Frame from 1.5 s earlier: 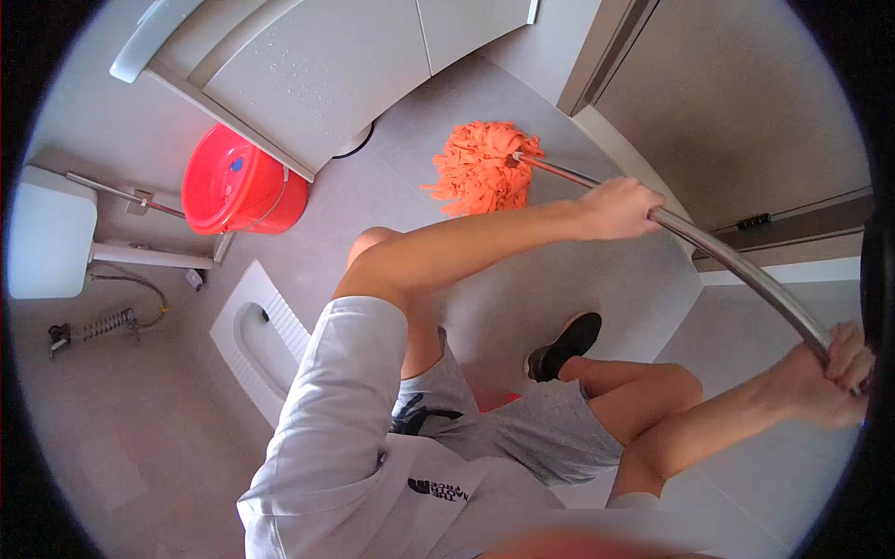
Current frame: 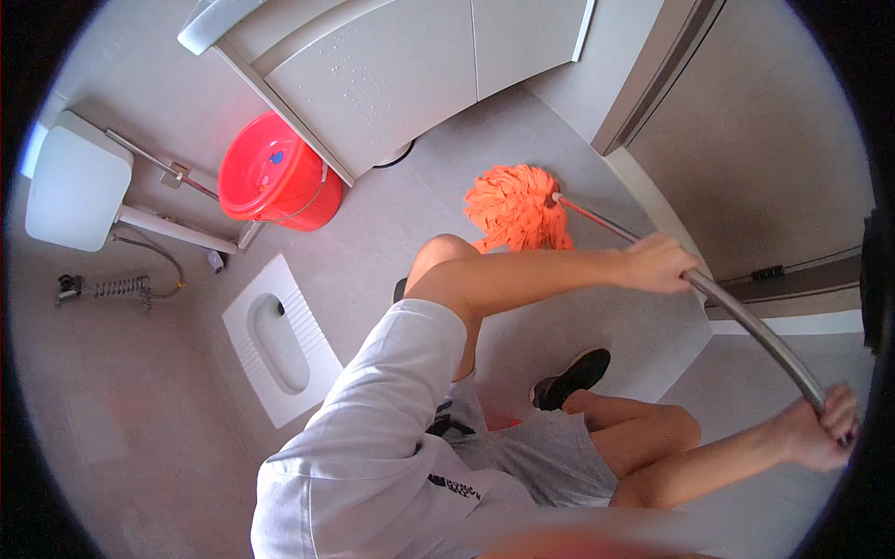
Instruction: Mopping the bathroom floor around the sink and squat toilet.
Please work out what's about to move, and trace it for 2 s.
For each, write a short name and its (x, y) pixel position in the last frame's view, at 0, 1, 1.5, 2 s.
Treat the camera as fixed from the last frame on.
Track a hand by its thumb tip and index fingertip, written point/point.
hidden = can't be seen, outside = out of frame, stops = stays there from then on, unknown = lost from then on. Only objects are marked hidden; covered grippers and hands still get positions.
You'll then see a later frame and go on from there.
orange mop with metal handle: (594, 219) (532, 283) (598, 288) (599, 202)
left hand: (685, 285)/(682, 272) (641, 358)/(641, 343) (674, 388)/(670, 366) (688, 268)/(689, 259)

